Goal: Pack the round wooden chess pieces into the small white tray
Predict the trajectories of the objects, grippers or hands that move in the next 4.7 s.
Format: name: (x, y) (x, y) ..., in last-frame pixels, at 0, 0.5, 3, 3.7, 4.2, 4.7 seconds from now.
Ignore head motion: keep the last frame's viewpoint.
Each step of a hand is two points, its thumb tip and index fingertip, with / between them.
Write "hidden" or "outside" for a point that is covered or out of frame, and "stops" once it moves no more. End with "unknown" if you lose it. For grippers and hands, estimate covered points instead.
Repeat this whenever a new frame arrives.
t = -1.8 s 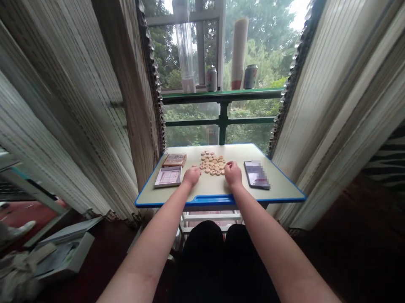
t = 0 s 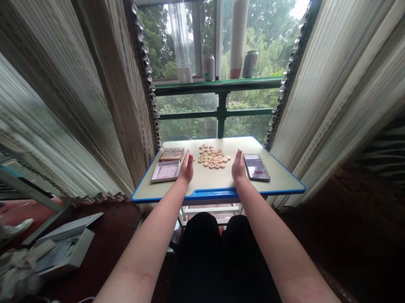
small white tray: (166, 172) (166, 172) (165, 173) (184, 167) (208, 182) (209, 182)
left hand: (189, 155)/(189, 149) (194, 157)/(190, 148) (140, 162)/(153, 165) (162, 156)/(171, 162) (197, 167)/(195, 175) (190, 146)/(190, 157)
right hand: (241, 150)/(238, 149) (237, 150)/(235, 149) (173, 165)/(172, 169) (194, 157)/(191, 160) (221, 178)/(219, 181) (219, 152)/(213, 151)

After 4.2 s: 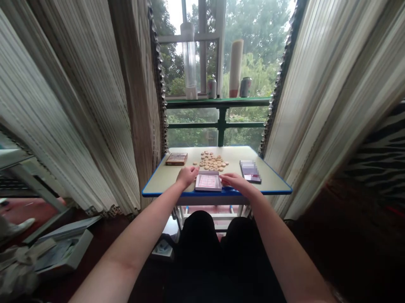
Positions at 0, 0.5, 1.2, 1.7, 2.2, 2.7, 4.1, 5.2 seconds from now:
left hand: (199, 167)/(197, 175) (194, 151)/(193, 160) (203, 153)/(202, 158) (205, 157)/(204, 157) (205, 155)/(206, 157) (204, 155)/(206, 159) (206, 157)/(206, 162) (209, 159)/(210, 161)
right hand: (219, 177)/(218, 180) (219, 157)/(213, 156) (220, 160)/(217, 161) (222, 161)/(220, 162) (222, 160)/(221, 160) (222, 163)/(223, 165) (220, 164)/(220, 163) (223, 162)/(218, 162)

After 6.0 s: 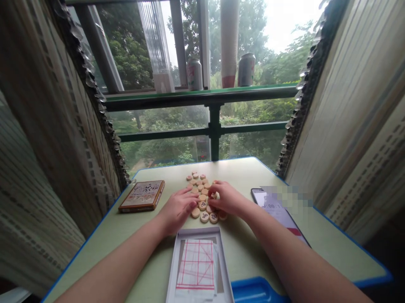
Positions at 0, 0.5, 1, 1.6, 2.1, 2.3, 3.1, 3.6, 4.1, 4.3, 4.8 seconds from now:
left hand: (196, 201)/(203, 201) (195, 193)/(198, 194) (197, 196)/(197, 193) (194, 194)/(196, 193) (188, 196)/(197, 196) (182, 193)/(192, 193) (172, 206)/(180, 201) (173, 205)/(179, 195) (173, 205)/(180, 197) (174, 203)/(180, 196) (175, 202)/(175, 200)
right hand: (210, 202)/(208, 198) (213, 200)/(208, 200) (215, 200)/(206, 199) (217, 197)/(208, 198) (215, 193)/(208, 196) (212, 204)/(208, 205) (208, 211)/(205, 209) (207, 210)/(205, 206) (210, 207)/(204, 204) (212, 205)/(205, 205) (213, 206)/(205, 207)

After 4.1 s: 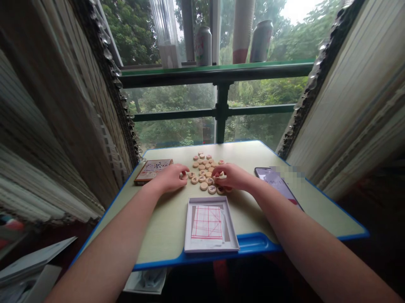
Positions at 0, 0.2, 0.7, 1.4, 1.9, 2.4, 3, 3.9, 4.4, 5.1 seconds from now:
right hand: (218, 181)/(212, 178) (220, 179)/(214, 179) (221, 180)/(213, 181) (209, 183)/(204, 183) (205, 186)/(202, 185) (203, 186)/(205, 185) (203, 179)/(209, 187) (201, 191)/(203, 190) (204, 190)/(204, 190) (204, 185)/(203, 184)

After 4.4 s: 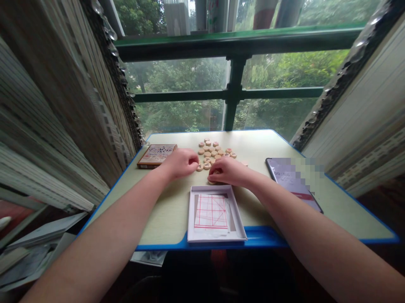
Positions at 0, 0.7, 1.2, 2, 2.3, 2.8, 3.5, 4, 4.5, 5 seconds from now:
left hand: (194, 163)/(197, 166) (195, 161)/(198, 166) (203, 157)/(204, 151) (206, 151)/(202, 162) (201, 156)/(201, 156) (198, 156)/(204, 155) (191, 155)/(202, 155) (206, 150)/(210, 145) (209, 152)/(210, 157) (209, 155)/(206, 159)
right hand: (210, 177)/(210, 177) (210, 172)/(209, 171) (217, 157)/(215, 157) (216, 160)/(214, 159) (215, 161)/(215, 160) (216, 161)/(216, 159) (222, 161)/(217, 160) (219, 156)/(217, 159) (219, 159)/(219, 159) (220, 160)/(215, 157)

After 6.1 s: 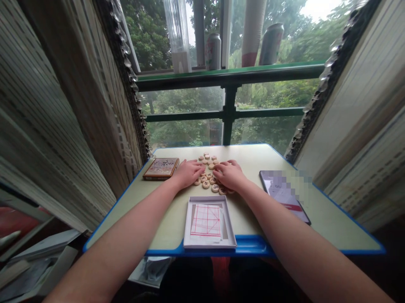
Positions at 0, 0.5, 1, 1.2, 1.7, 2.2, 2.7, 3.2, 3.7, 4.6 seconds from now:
left hand: (204, 169)/(207, 169) (207, 171)/(209, 172) (212, 175)/(212, 174) (210, 175)/(208, 176) (211, 176)/(210, 174) (213, 177)/(209, 166) (209, 173)/(209, 162) stops
right hand: (214, 170)/(214, 170) (214, 168)/(216, 170) (211, 170)/(211, 174) (211, 174)/(211, 179) (221, 168)/(218, 168) (220, 168)/(216, 171) (213, 163)/(214, 159) (212, 163)/(214, 166) (217, 163)/(219, 169) (216, 163)/(221, 170)

